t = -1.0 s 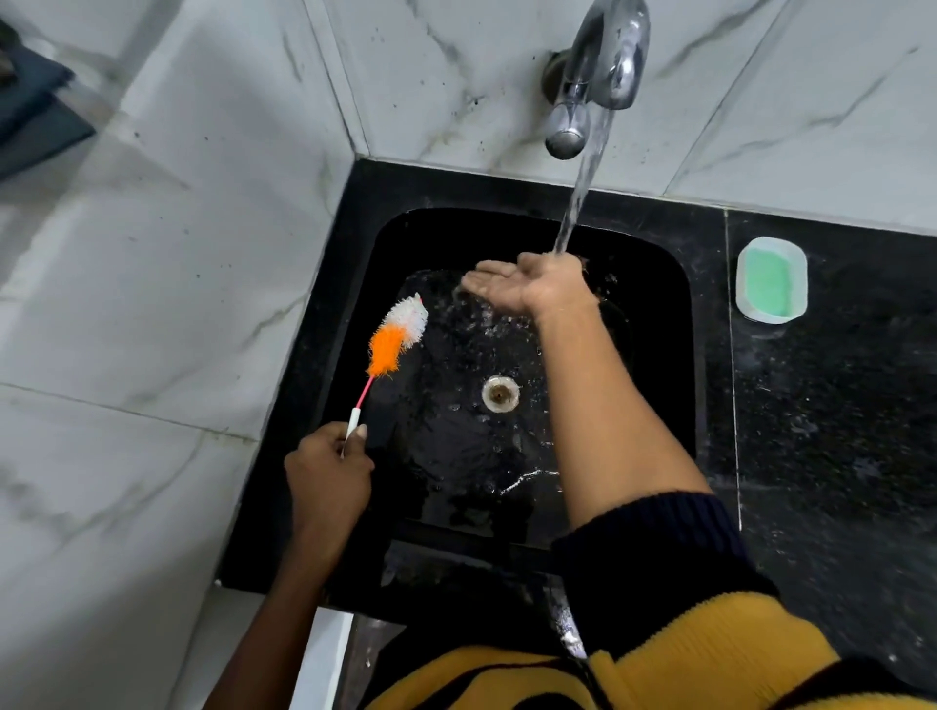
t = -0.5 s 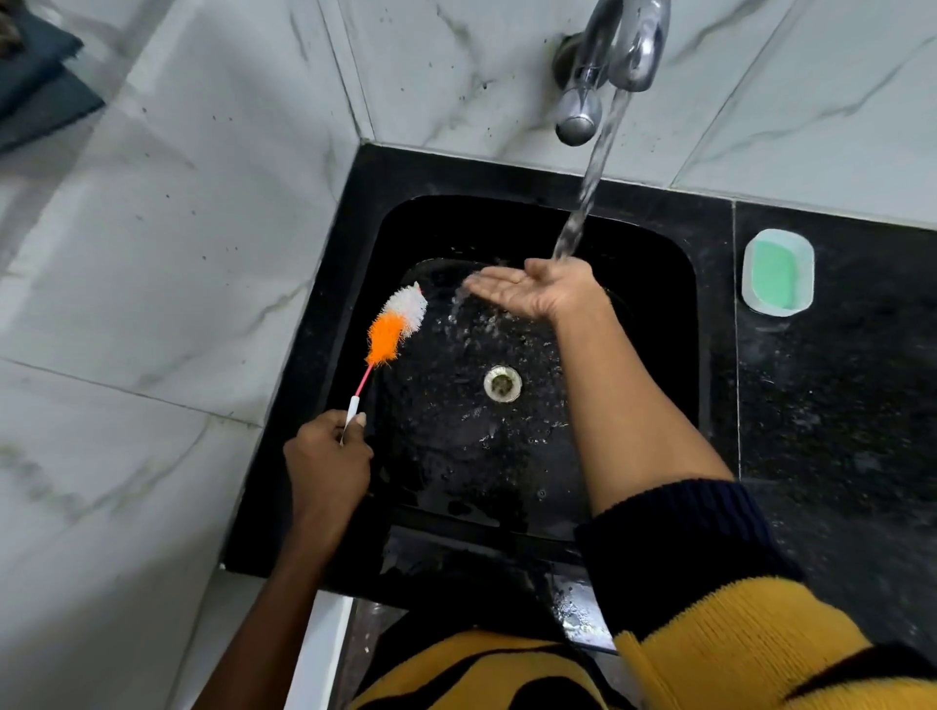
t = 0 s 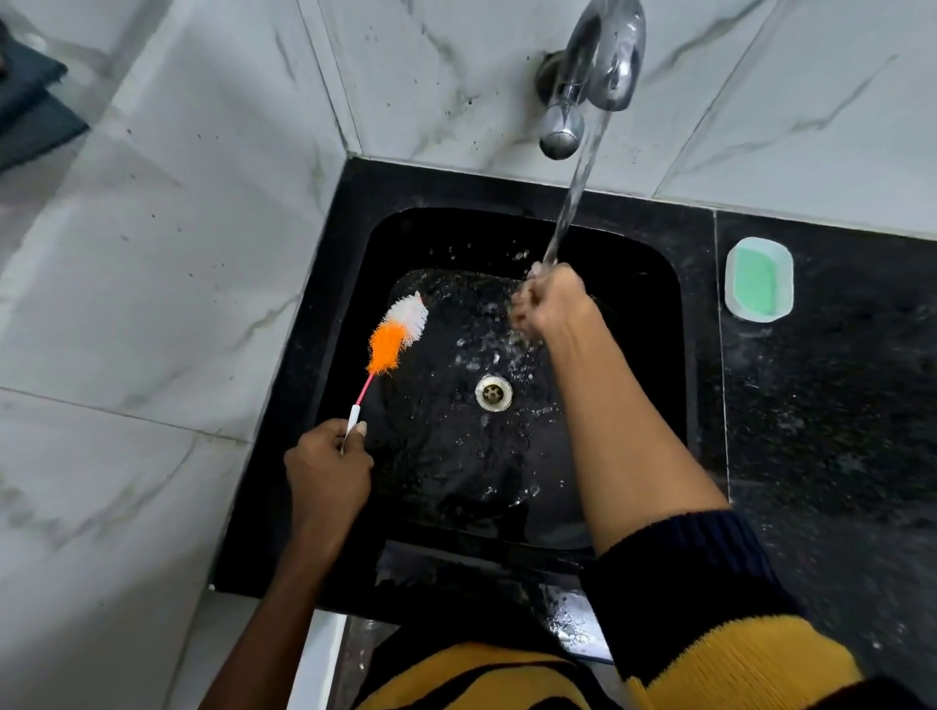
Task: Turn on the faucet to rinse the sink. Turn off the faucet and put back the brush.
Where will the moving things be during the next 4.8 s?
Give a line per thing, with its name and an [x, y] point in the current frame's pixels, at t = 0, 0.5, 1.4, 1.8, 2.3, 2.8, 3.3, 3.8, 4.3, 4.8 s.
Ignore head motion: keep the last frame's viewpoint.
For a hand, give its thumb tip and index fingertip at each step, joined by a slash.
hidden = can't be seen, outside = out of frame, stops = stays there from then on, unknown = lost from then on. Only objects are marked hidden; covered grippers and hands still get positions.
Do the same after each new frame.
orange and white bottle brush: [365, 388] [384, 382] [378, 390] stops
left hand: [359, 422]/[369, 448] [377, 417]/[387, 441] [371, 424]/[377, 454] [372, 425]/[379, 453] [371, 426]/[377, 451] [371, 427]/[378, 455] [366, 427]/[372, 454] [372, 426]/[383, 450] stops
right hand: [538, 287]/[536, 278] [559, 131]/[553, 140] [554, 118]/[567, 146] [555, 112]/[571, 138] [557, 128]/[571, 142] [530, 126]/[536, 161] [537, 124]/[544, 141] [551, 121]/[540, 133] [577, 116]/[557, 127] [569, 119]/[552, 146]

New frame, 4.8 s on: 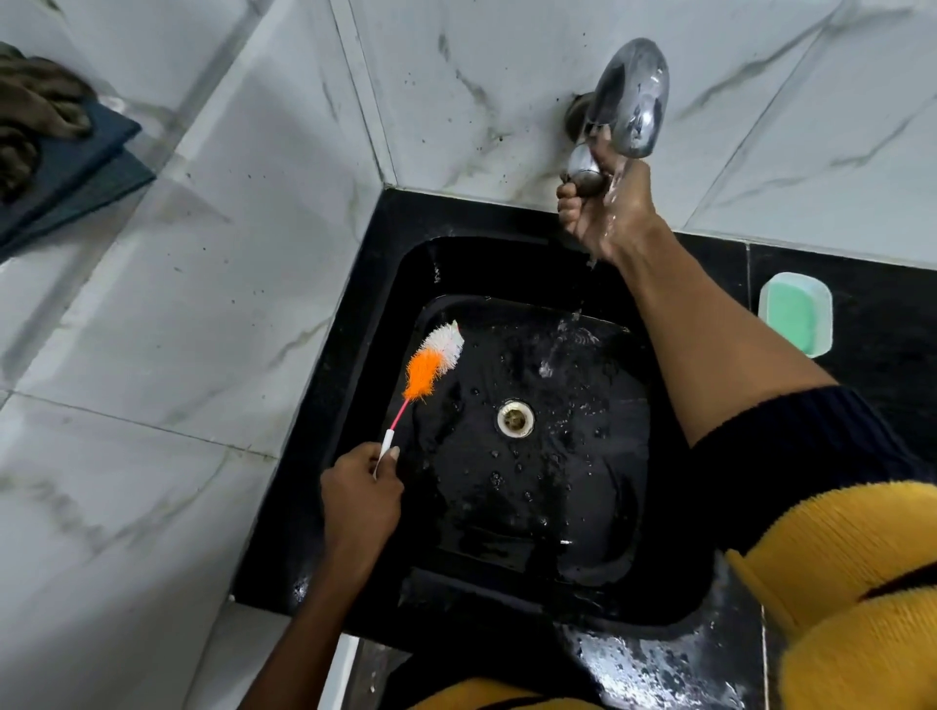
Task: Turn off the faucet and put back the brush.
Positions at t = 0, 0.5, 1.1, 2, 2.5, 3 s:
orange and white bottle brush: [398, 414] [399, 416] [416, 424] [493, 446] [668, 485] [814, 506]
left hand: [392, 447]/[400, 472] [392, 449]/[399, 477] [407, 455]/[408, 482] [466, 481]/[481, 488] [630, 534]/[633, 557] [703, 572]/[705, 533]
right hand: [596, 156]/[578, 182] [553, 293]/[572, 298] [566, 391]/[553, 390] [527, 468]/[515, 480] [653, 486]/[659, 510] [807, 515]/[805, 527]

